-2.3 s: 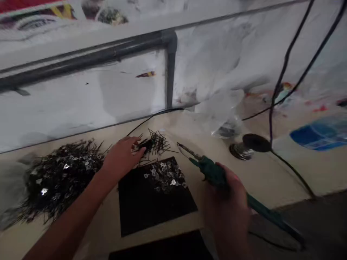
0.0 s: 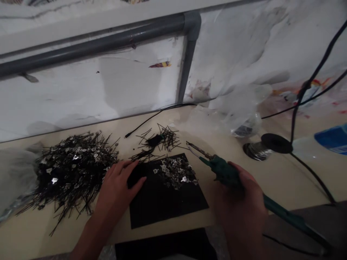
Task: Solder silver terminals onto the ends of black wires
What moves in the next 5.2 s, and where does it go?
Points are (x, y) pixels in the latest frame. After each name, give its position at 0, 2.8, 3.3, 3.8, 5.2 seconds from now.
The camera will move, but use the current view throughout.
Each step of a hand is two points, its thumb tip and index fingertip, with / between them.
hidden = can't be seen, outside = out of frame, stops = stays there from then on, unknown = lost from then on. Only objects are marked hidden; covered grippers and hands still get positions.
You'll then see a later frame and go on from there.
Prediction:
left hand: (140, 174)/(138, 162) (125, 165)/(134, 160) (123, 165)/(132, 160) (123, 160)/(129, 149) (152, 171)/(154, 172)
right hand: (229, 174)/(230, 170) (224, 176)/(226, 170) (236, 174)/(230, 169) (237, 175)/(229, 170) (240, 172)/(228, 166)

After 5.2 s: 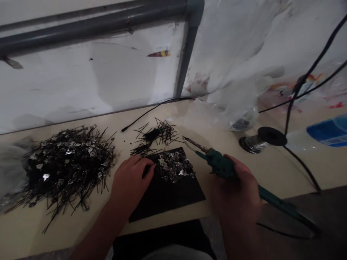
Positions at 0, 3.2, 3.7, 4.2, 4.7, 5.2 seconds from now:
green soldering iron: (226, 168) (225, 169) (222, 187) (210, 195) (197, 204) (194, 208)
short black wire: hidden hidden (137, 190) (142, 191) (146, 190) (146, 190)
left hand: (149, 165)/(151, 166) (128, 163)/(129, 175) (132, 195)/(140, 191) (137, 192)/(141, 194) (141, 189)/(143, 196) (141, 189)/(144, 196)
right hand: (237, 164)/(225, 159) (235, 166)/(226, 160) (227, 177)/(215, 165) unknown

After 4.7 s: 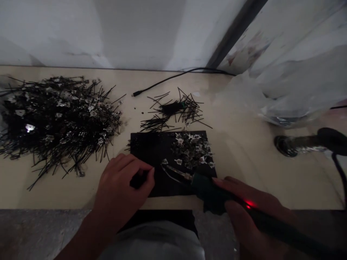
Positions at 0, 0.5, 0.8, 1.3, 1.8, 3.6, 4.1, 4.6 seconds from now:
green soldering iron: (223, 198) (221, 203) (220, 204) (220, 206) (220, 206) (241, 186) (248, 183) hidden
left hand: (147, 166)/(149, 174) (148, 165)/(149, 174) (148, 166)/(150, 173) (148, 166)/(150, 173) (148, 166)/(149, 173) (147, 166)/(149, 173) (146, 165)/(150, 169) (102, 166)/(107, 168)
right hand: (221, 195)/(216, 182) (220, 197)/(214, 185) (214, 201)/(212, 186) (204, 206)/(210, 183) (219, 212)/(214, 191) (244, 187)/(231, 171) (253, 173)/(242, 164) unknown

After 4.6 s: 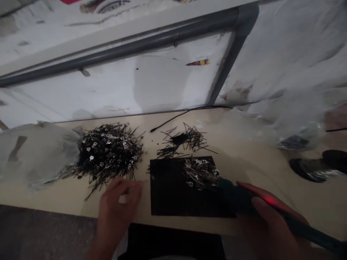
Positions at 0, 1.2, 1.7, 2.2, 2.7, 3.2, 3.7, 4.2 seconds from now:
green soldering iron: hidden (255, 194) (258, 193) (262, 192) stops
left hand: (135, 182)/(138, 184) (179, 180)/(182, 178) (184, 162)/(188, 160) (187, 163)/(188, 166) (183, 162)/(180, 166) (170, 187)/(171, 185) (176, 185)/(176, 187) (176, 167)/(178, 164)

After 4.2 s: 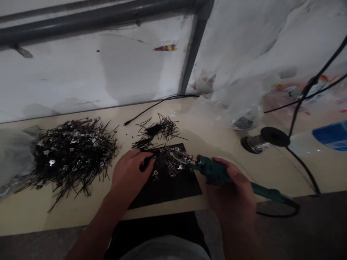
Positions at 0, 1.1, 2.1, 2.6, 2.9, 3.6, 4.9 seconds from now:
green soldering iron: (219, 173) (218, 163) stops
silver terminal: (155, 173) (155, 173) (158, 182) (159, 182) (161, 185) stops
silver terminal: hidden hidden (156, 173) (156, 173) (157, 172) (159, 182) (159, 182)
left hand: (150, 160)/(152, 157) (147, 165)/(150, 164) (154, 182)/(157, 185) (156, 182)/(158, 185) (154, 174)/(153, 175) (149, 185)/(151, 187) (152, 165)/(155, 165)
right hand: (227, 164)/(215, 160) (236, 162)/(221, 157) (232, 162)/(219, 156) stops

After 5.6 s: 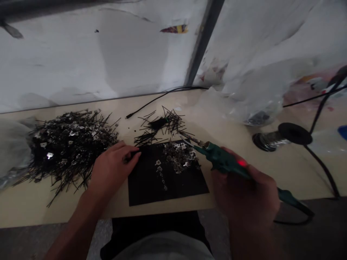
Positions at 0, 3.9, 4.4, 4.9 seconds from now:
left hand: (137, 153)/(139, 150) (151, 189)/(154, 194) stops

